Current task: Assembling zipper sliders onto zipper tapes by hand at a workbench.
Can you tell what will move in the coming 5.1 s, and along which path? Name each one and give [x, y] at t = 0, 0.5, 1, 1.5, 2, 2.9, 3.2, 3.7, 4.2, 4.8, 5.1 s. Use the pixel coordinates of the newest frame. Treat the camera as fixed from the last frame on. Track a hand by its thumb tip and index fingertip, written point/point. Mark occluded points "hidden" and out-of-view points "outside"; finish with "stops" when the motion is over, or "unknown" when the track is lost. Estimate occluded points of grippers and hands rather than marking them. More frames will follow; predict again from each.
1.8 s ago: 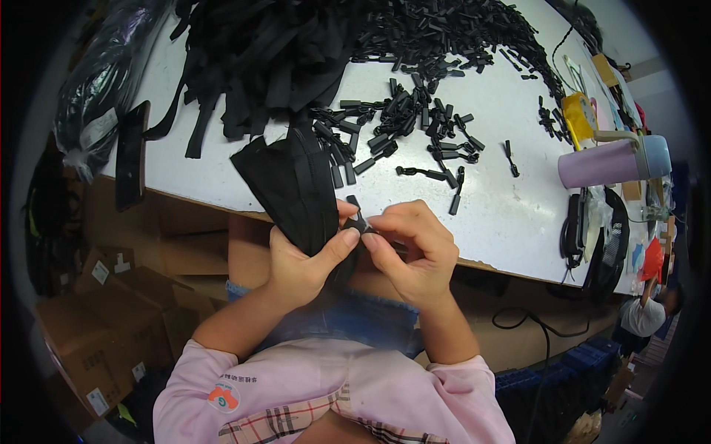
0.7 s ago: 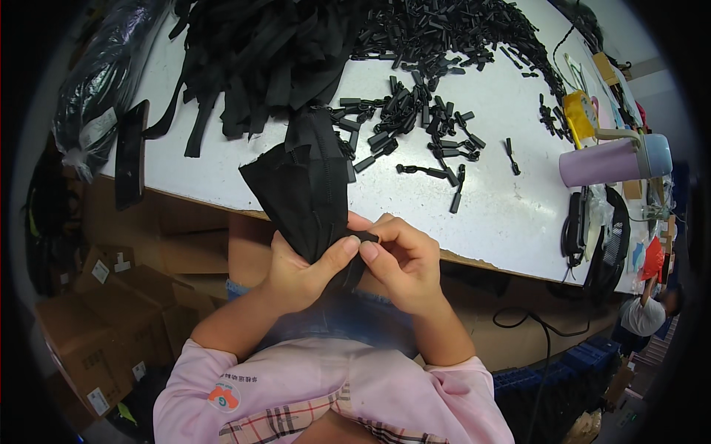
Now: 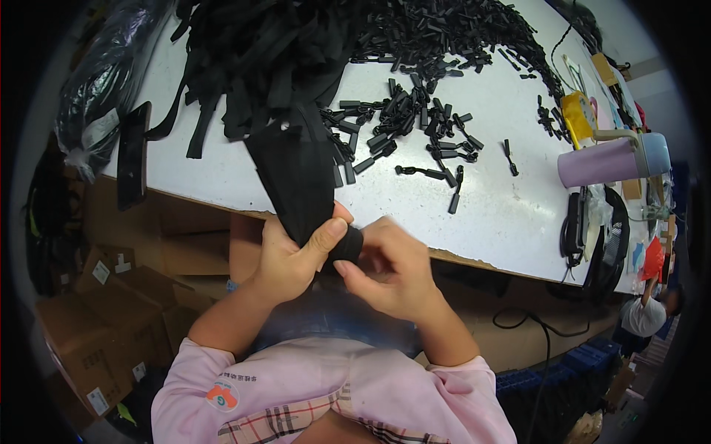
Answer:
bundle of black zipper tapes: [302, 191] [306, 197] [301, 199] [314, 194] [304, 202] [302, 202] [307, 206] [299, 190] [304, 189] [295, 185] [293, 189]
black zipper slider: [419, 171] [419, 171] [419, 171] [371, 209] [355, 213] hidden hidden hidden hidden hidden hidden
left hand: [339, 225]/[344, 224] [353, 245]/[353, 231] [344, 238]/[350, 227] [356, 233]/[352, 224] [360, 236]/[361, 226] [353, 236]/[361, 218] [350, 238]/[358, 222] [339, 220]/[341, 226] [352, 242]/[352, 227] [331, 222]/[343, 213] [329, 223]/[340, 214]
right hand: [343, 271]/[351, 258] [367, 244]/[366, 241] [377, 204]/[380, 201] [382, 222]/[384, 212] [370, 234]/[371, 223] [368, 238]/[368, 236] [363, 245]/[363, 242] [345, 279]/[350, 264] [364, 249]/[365, 245] [412, 165]/[445, 127] [399, 220]/[412, 179]

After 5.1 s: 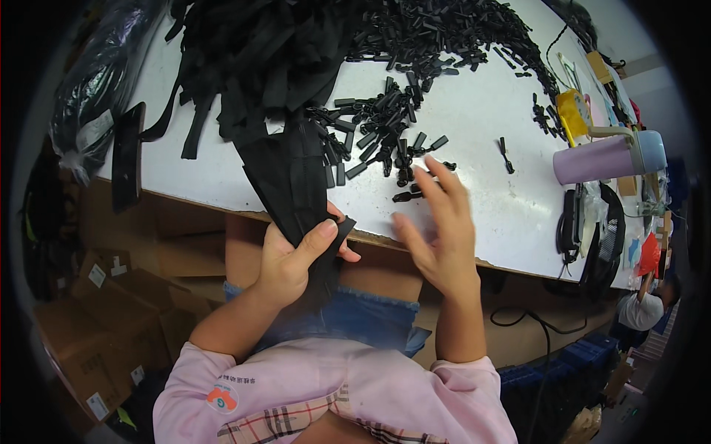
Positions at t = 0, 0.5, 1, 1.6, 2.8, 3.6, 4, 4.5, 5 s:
bundle of black zipper tapes: [293, 189] [316, 194] [330, 207] [324, 201] [315, 197] [297, 187] [332, 200] [329, 212] [320, 192]
black zipper slider: [408, 196] [392, 207] [373, 220] [364, 209] hidden hidden hidden hidden hidden
left hand: [330, 223]/[341, 214] [351, 232]/[356, 224] [365, 243]/[365, 230] [357, 239]/[357, 228] [359, 240]/[366, 224] [339, 223]/[345, 226] [364, 261]/[360, 237] [360, 251]/[364, 237] [354, 232]/[362, 225]
right hand: [399, 219]/[412, 178] [400, 205]/[411, 208] [383, 241]/[382, 230] [378, 238]/[373, 223] [374, 244]/[375, 241] [345, 277]/[354, 262] [362, 257]/[369, 248] [387, 240]/[390, 231] [432, 210]/[444, 210]

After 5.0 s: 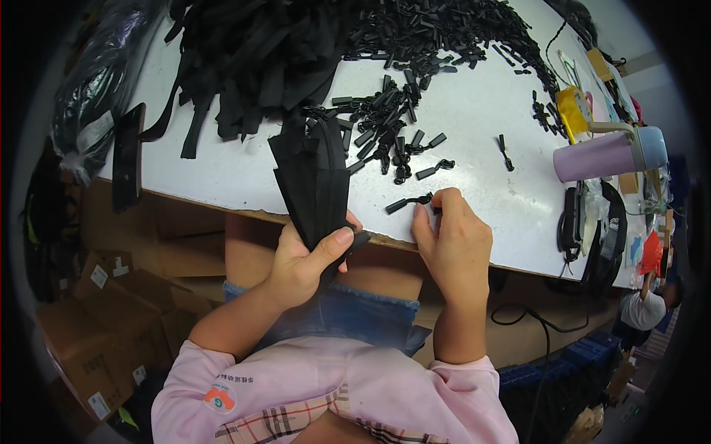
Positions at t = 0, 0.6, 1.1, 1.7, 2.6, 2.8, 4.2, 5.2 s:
bundle of black zipper tapes: [313, 191] [325, 204] [338, 209] [303, 196] [317, 204] [316, 202] [306, 191] [346, 217]
black zipper slider: [438, 214] [374, 219] [366, 221] [366, 226] [359, 220] [360, 227] hidden hidden
black zipper slider: [408, 203] [408, 203] [408, 203] [408, 203] [408, 203] [408, 203] [408, 203] [381, 219]
left hand: [347, 229]/[356, 223] [363, 243]/[365, 230] [359, 242]/[361, 229] [351, 239]/[358, 220] [352, 245]/[356, 232] [352, 240]/[356, 235] [344, 232]/[351, 225] [363, 246]/[365, 234]
right hand: [428, 207]/[439, 207] [385, 243]/[382, 227] [378, 245]/[371, 229] [372, 241]/[374, 233] [369, 245]/[368, 241] [362, 248]/[371, 239] [424, 213]/[421, 192] [383, 246]/[379, 231]

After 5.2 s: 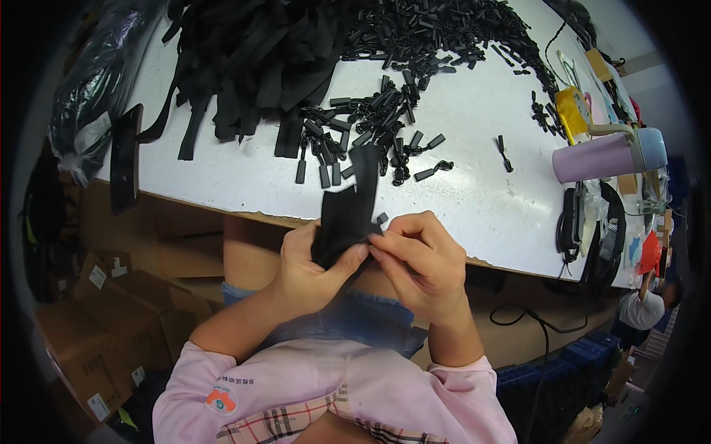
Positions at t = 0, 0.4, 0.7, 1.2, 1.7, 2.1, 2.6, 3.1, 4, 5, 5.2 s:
bundle of black zipper tapes: [344, 220] [315, 206] [316, 203] [329, 209] [330, 216] [317, 205] [331, 223] [329, 276] [327, 228] [317, 230] [304, 220]
black zipper slider: [380, 222] [370, 227] [369, 241] [369, 219] [364, 223] hidden hidden hidden hidden hidden hidden
black zipper slider: [433, 170] [433, 170] [433, 170] [433, 170] [433, 170] [433, 170] [433, 170] [433, 170] [388, 214] [392, 210] [370, 227]
left hand: [362, 249]/[363, 237] [357, 244]/[359, 224] [355, 247]/[361, 229] [355, 246]/[364, 227] [353, 248]/[357, 231] [345, 239]/[348, 233] [350, 252]/[357, 245] [358, 259]/[358, 241] [361, 250]/[358, 235] [357, 247]/[360, 224] [353, 246]/[354, 223]
right hand: [381, 248]/[378, 234] [376, 247]/[378, 237] [376, 252]/[376, 245] [367, 247]/[374, 243] [367, 248]/[366, 244] [351, 262]/[359, 249] [392, 225]/[390, 211] [370, 248]/[365, 246] [392, 233]/[383, 229] [366, 250]/[369, 236] [367, 247]/[370, 234]

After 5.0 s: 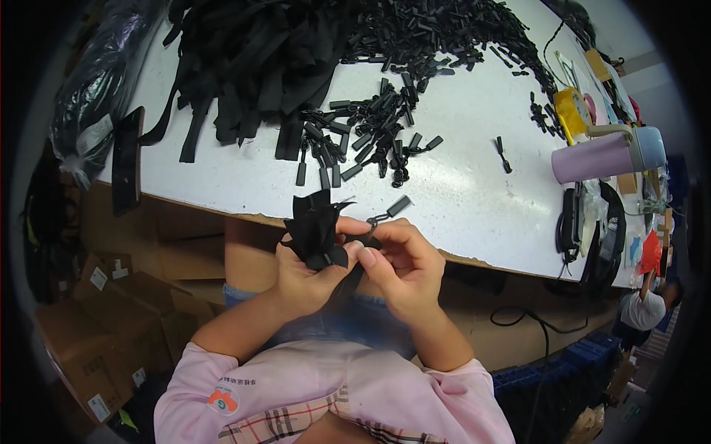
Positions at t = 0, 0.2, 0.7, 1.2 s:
bundle of black zipper tapes: [317, 231] [304, 221] [310, 216] [308, 229]
black zipper slider: [390, 211] [369, 228] [364, 219] hidden

